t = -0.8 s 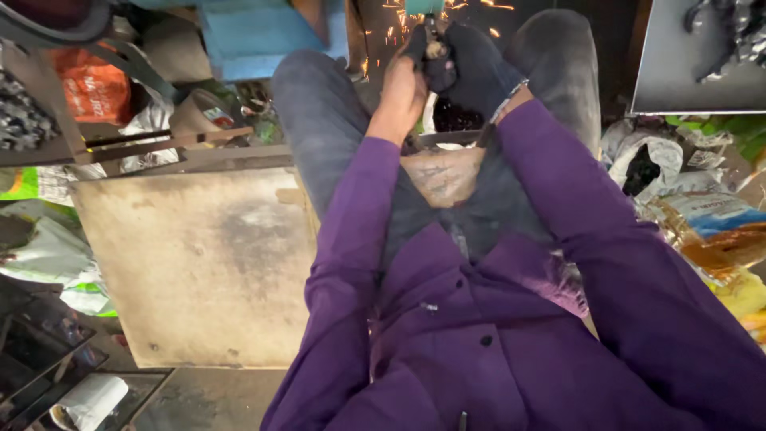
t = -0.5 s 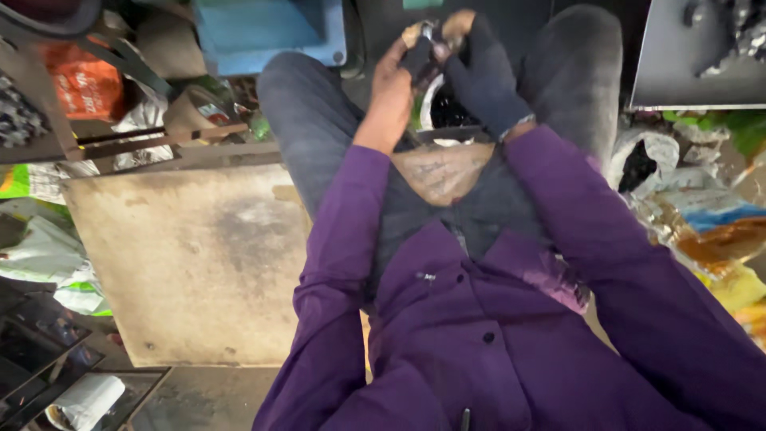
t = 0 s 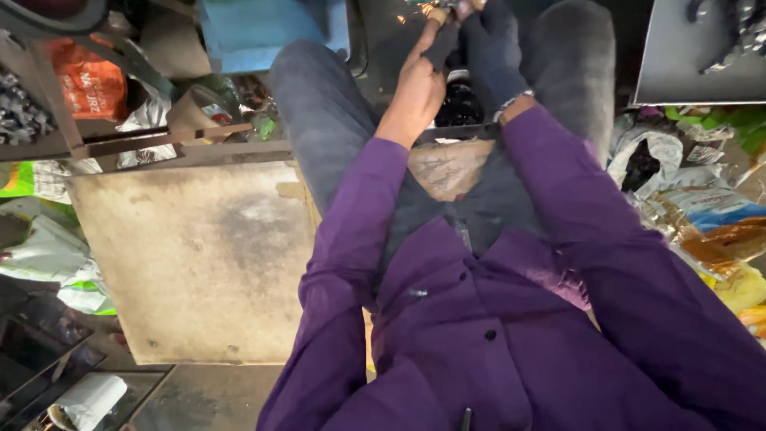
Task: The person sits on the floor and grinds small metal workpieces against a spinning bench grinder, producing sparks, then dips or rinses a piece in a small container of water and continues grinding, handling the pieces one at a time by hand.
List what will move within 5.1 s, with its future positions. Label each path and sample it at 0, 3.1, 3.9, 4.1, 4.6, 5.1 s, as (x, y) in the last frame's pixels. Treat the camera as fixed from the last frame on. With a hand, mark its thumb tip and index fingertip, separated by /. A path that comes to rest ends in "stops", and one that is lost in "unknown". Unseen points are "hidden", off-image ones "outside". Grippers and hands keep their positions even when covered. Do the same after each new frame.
small metal workpiece: hidden hidden (414, 32) (425, 9) (425, 33) (446, 12)
left hand: (441, 46)/(445, 8) (440, 75)/(443, 26) (404, 30)/(416, 17) (409, 22)/(425, 11) (407, 40)/(411, 28) (437, 32)/(438, 0)
right hand: (461, 8)/(463, 17) outside (430, 37)/(417, 42) (430, 5)/(426, 17) (430, 43)/(426, 31) outside/(456, 7)

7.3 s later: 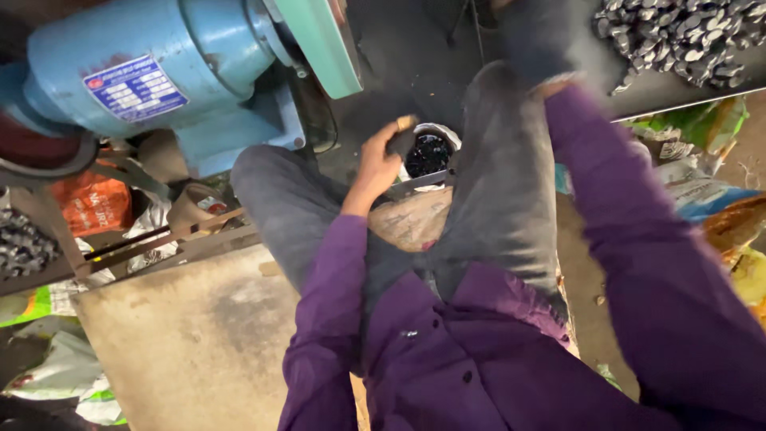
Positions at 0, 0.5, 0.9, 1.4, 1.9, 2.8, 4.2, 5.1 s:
small metal workpiece: hidden (368, 139) (361, 101) (363, 102) (373, 89) (379, 90) hidden hidden
left hand: (398, 147)/(401, 118) (357, 130)/(360, 116) (352, 115)/(360, 101) (362, 115)/(362, 96) (370, 117)/(365, 90) (372, 115)/(366, 90) (388, 138)/(396, 109) (362, 108)/(368, 91)

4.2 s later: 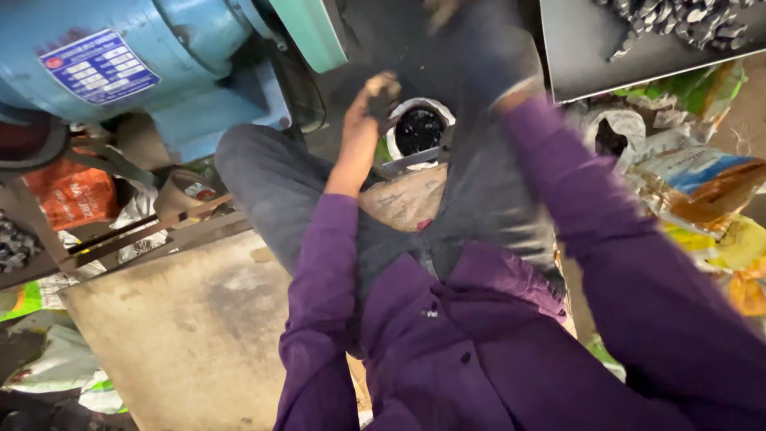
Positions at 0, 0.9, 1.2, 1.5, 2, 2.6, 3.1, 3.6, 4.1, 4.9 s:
small metal workpiece: hidden (353, 73) (354, 83) (354, 111) (370, 69) (364, 69) (351, 73) hidden hidden hidden
left hand: (379, 116)/(386, 85) (350, 85)/(356, 66) (352, 97)/(350, 77) (341, 97)/(344, 87) (379, 107)/(361, 66) (354, 92)/(349, 62) (357, 86)/(361, 71) (392, 133)/(381, 101) (392, 119)/(383, 79) (338, 83)/(350, 71)

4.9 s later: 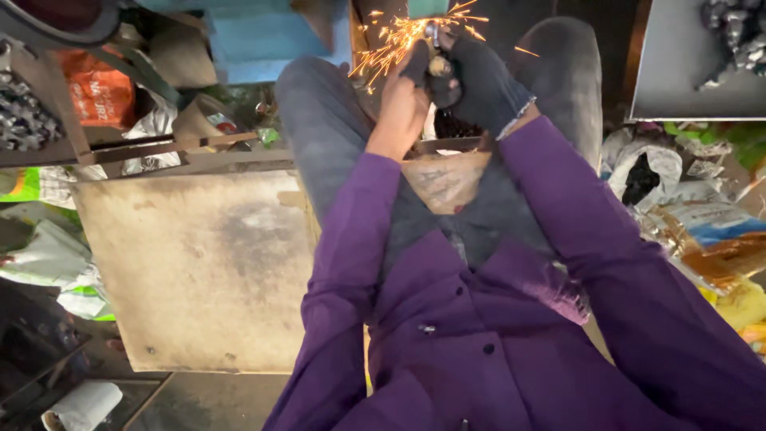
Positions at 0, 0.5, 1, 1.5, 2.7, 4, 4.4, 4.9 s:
small metal workpiece: (433, 32) (422, 83) (450, 32) (450, 30) hidden hidden hidden hidden
small metal workpiece: hidden hidden hidden hidden hidden (435, 34) (437, 33) (452, 26)
left hand: (419, 41)/(434, 32) (422, 63)/(428, 53) (445, 60)/(443, 21) (433, 45)/(440, 19) (441, 132)/(448, 90) (415, 51)/(430, 39) (429, 51)/(435, 30) (442, 55)/(443, 22)
right hand: (442, 31)/(434, 40) (436, 78)/(431, 68) (461, 30)/(455, 41) (459, 16)/(455, 19) unknown

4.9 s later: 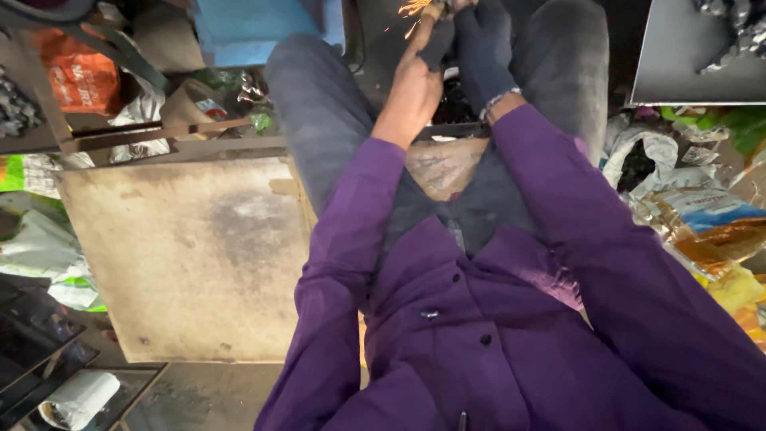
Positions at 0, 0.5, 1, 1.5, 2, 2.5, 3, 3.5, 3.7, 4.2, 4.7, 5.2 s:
small metal workpiece: (448, 6) (435, 44) (433, 19) (444, 35) hidden hidden hidden hidden hidden hidden hidden hidden
small metal workpiece: hidden hidden hidden hidden hidden (416, 43) (430, 15) (444, 5) (452, 2) (429, 49) (433, 25) (436, 23)
left hand: (437, 37)/(438, 2) (419, 30)/(425, 13) (431, 40)/(433, 11) (436, 62)/(439, 29) (467, 69)/(472, 45) (408, 45)/(415, 30) (422, 26)/(435, 10) (433, 52)/outside (443, 44)/(445, 6) (413, 36)/(416, 20) (430, 45)/(431, 7) (431, 54)/(433, 21)
right hand: (455, 4)/(452, 11) (431, 36)/(436, 27) (445, 35)/(444, 32) (477, 34)/(482, 19) outside (434, 52)/(423, 58) (437, 20)/(429, 32) (453, 7)/(449, 7) (465, 1)/outside (425, 50)/(431, 30) (445, 37)/(443, 35) (458, 39)/(459, 25)

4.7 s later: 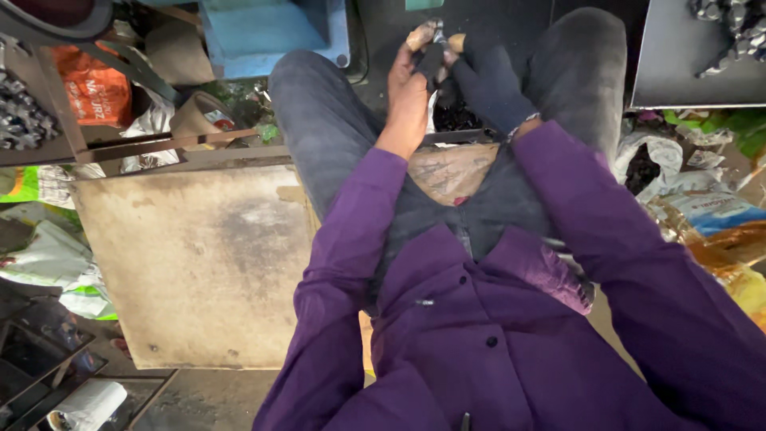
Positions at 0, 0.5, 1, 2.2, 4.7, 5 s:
left hand: (434, 52)/(435, 14) (435, 60)/(437, 28) (477, 98)/(494, 66) (419, 52)/(423, 32) (480, 103)/(491, 88) (398, 49)/(408, 36)
right hand: (449, 43)/(446, 42) (462, 45)/(462, 31) unknown

